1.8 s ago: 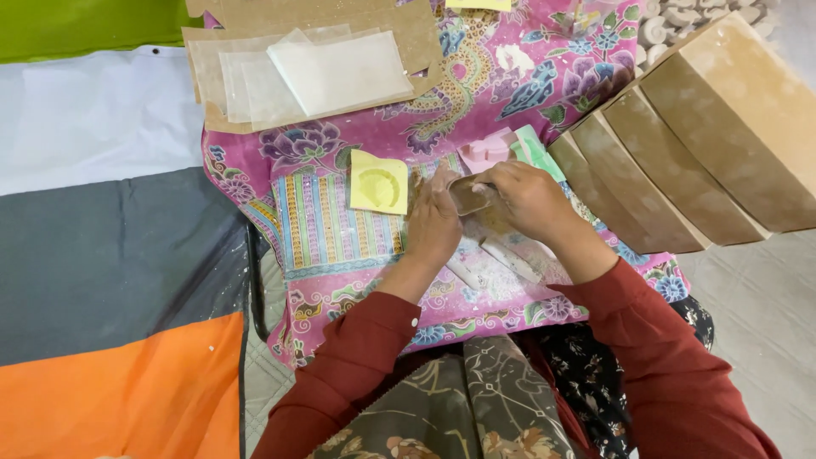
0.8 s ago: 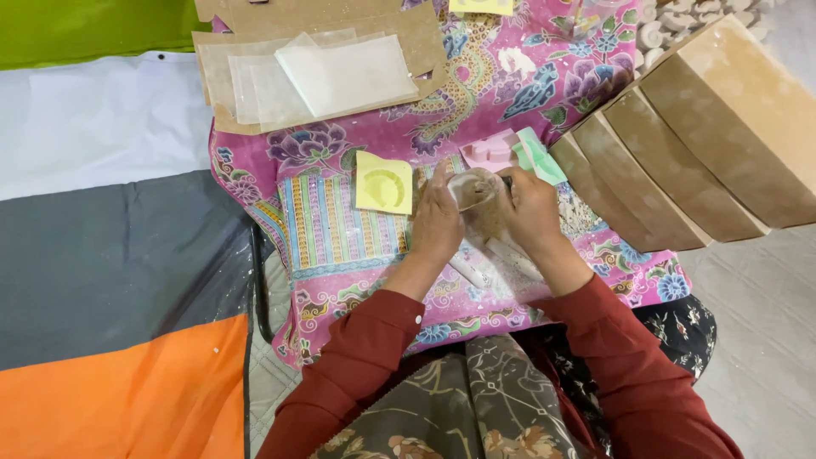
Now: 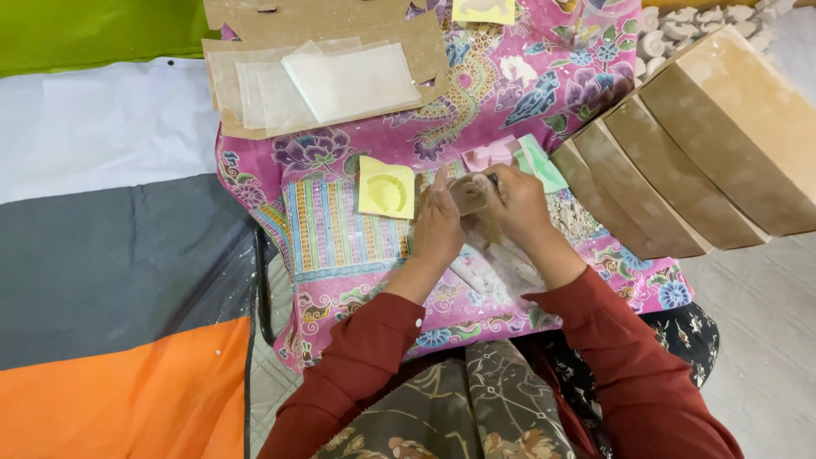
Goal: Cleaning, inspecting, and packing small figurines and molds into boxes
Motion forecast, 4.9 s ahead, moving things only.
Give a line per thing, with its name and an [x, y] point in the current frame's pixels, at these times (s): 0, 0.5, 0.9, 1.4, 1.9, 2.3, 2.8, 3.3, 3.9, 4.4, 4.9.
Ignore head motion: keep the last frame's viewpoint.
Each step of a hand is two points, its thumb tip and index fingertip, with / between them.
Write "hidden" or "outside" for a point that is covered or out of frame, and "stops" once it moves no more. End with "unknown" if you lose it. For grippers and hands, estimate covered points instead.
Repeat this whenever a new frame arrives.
small clear plastic mixing cup: [469, 196] [471, 195] [464, 198] [465, 199] [467, 197] [467, 193] [467, 193] [467, 193] [443, 184] [435, 180] [437, 170]
plaster-coated stirring tool with black tip: [485, 184] [489, 191] [472, 194] [476, 193] [482, 180] [479, 171] [479, 171] [479, 171] [454, 164] [446, 156] [446, 156]
yellow silicone mold with round cavity: [386, 189] [386, 189] [386, 189] [386, 189] [386, 189] [381, 189] [476, 265] [534, 252] [553, 240] stops
pink silicone mold: [488, 156] [488, 156] [488, 156] [488, 156] [488, 156] [488, 156] [488, 156] [488, 156] [488, 156] [491, 177] [494, 209]
left hand: [447, 216]/[443, 169] [447, 218]/[442, 168] [449, 223]/[442, 169] [447, 227]/[441, 166] [384, 204]/[382, 171] [363, 190]/[345, 172] [441, 258]/[436, 226] [450, 195]/[436, 173] [424, 178]/[425, 168] [418, 170]/[412, 157] [422, 213]/[425, 190]
right hand: [477, 184]/[478, 175] [493, 193]/[492, 184] [464, 197]/[465, 189] [471, 193]/[472, 186] [482, 189]/[499, 154] [520, 176]/[533, 152] [498, 280]/[511, 225] [560, 224]/[553, 212] [530, 177]/[528, 176] [483, 167]/[474, 151] [504, 213]/[508, 184]

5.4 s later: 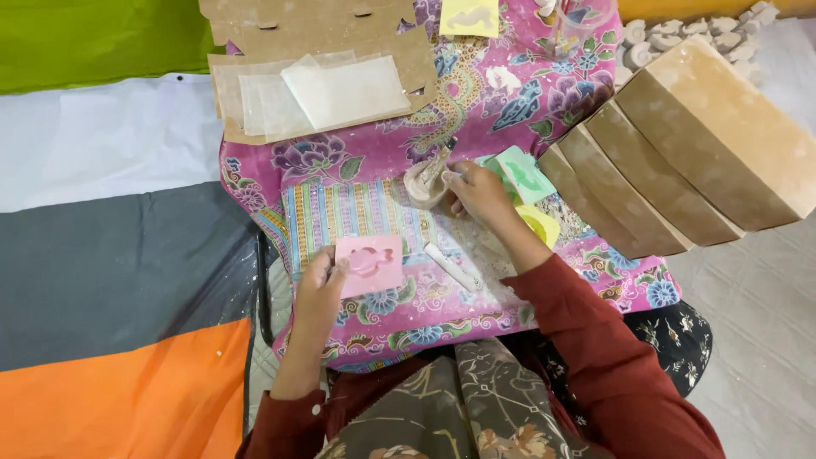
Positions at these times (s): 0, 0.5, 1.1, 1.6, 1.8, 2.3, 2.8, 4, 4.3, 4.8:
small clear plastic mixing cup: [426, 184] [463, 166] [473, 184] [409, 209] [382, 201] [363, 201] [365, 200] [391, 214] stops
plaster-coated stirring tool with black tip: [436, 163] [477, 149] [490, 160] [421, 180] [388, 167] [365, 171] [364, 170] [407, 203] [397, 203] [397, 198]
pink silicone mold: [370, 264] [394, 220] [438, 210] [438, 210] [430, 204] [429, 207] [430, 212] [382, 233] stops
left hand: [350, 263]/[352, 252] [374, 211]/[373, 205] [414, 202]/[389, 179] [440, 223]/[400, 183] [418, 217]/[369, 183] [401, 214]/[346, 183] [400, 213]/[346, 182] [430, 221]/[386, 191] stops
right hand: [451, 177]/[449, 169] [490, 162]/[481, 167] [503, 176]/[489, 180] [439, 188]/[426, 191] [463, 178]/[460, 169] [457, 212]/[460, 185] [460, 214]/[460, 189] [414, 204]/[409, 198] [399, 207]/[396, 199] [397, 203]/[392, 197]

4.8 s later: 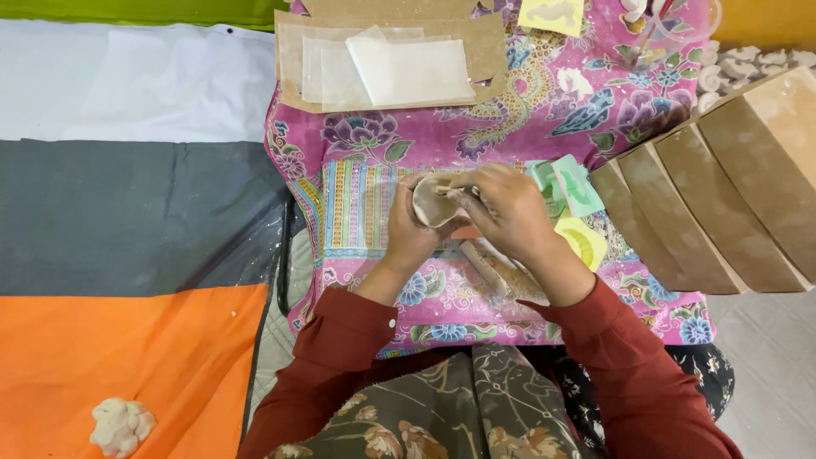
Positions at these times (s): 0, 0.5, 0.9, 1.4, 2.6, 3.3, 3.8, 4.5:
small clear plastic mixing cup: [436, 203] [436, 203] [438, 206] [437, 204] [445, 204] [451, 206] [461, 210] [435, 203]
plaster-coated stirring tool with black tip: [456, 190] [460, 194] [450, 210] [445, 206] [457, 210] [483, 212] [517, 186] [550, 193]
left hand: [476, 219]/[434, 177] [472, 221]/[432, 179] [467, 216]/[435, 179] [466, 217]/[434, 180] [472, 224]/[440, 184] [486, 234]/[444, 189] [486, 239]/[450, 191] [431, 232]/[428, 186]
right hand: [452, 195]/[449, 188] [457, 198]/[456, 192] [449, 210]/[447, 206] [442, 207]/[439, 202] [458, 212]/[457, 206] [506, 220]/[507, 210] [552, 190]/[546, 185] [588, 200]/[580, 192]

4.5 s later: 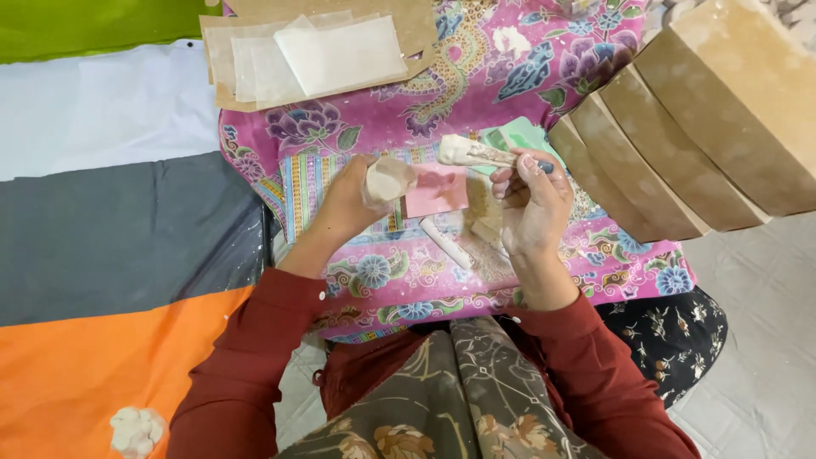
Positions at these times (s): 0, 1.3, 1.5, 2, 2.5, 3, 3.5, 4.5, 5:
small clear plastic mixing cup: [388, 182] [400, 176] [403, 175] [410, 174] [424, 178] [427, 178] [406, 179] [392, 184] [397, 189]
plaster-coated stirring tool with black tip: [491, 156] [505, 155] [505, 154] [513, 167] [499, 184] [495, 188] [437, 178] [406, 183] [402, 182]
left hand: [387, 212]/[378, 166] [379, 200]/[392, 153] [378, 197]/[392, 154] [379, 195]/[401, 152] [403, 190]/[421, 156] [415, 203]/[425, 157] [405, 208]/[407, 157] [414, 200]/[399, 159] [417, 202]/[401, 165]
right hand: [529, 157]/[521, 150] [540, 159]/[534, 152] [541, 159]/[535, 151] [546, 172]/[544, 164] [526, 187]/[525, 182] [518, 190]/[516, 185] [450, 178]/[449, 172] [412, 197]/[406, 189] [414, 197]/[407, 193]

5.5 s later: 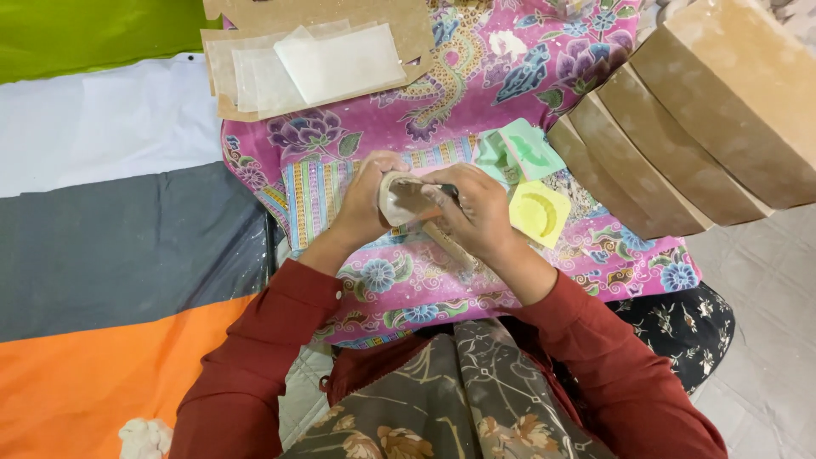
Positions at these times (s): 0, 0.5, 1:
small clear plastic mixing cup: [404, 199] [407, 190] [415, 178]
plaster-coated stirring tool with black tip: [426, 190] [410, 184] [423, 168]
left hand: [423, 206]/[401, 171] [429, 203]/[409, 161] [413, 179]/[415, 151]
right hand: [425, 189]/[423, 180] [423, 213]/[416, 202] [439, 184]/[433, 174]

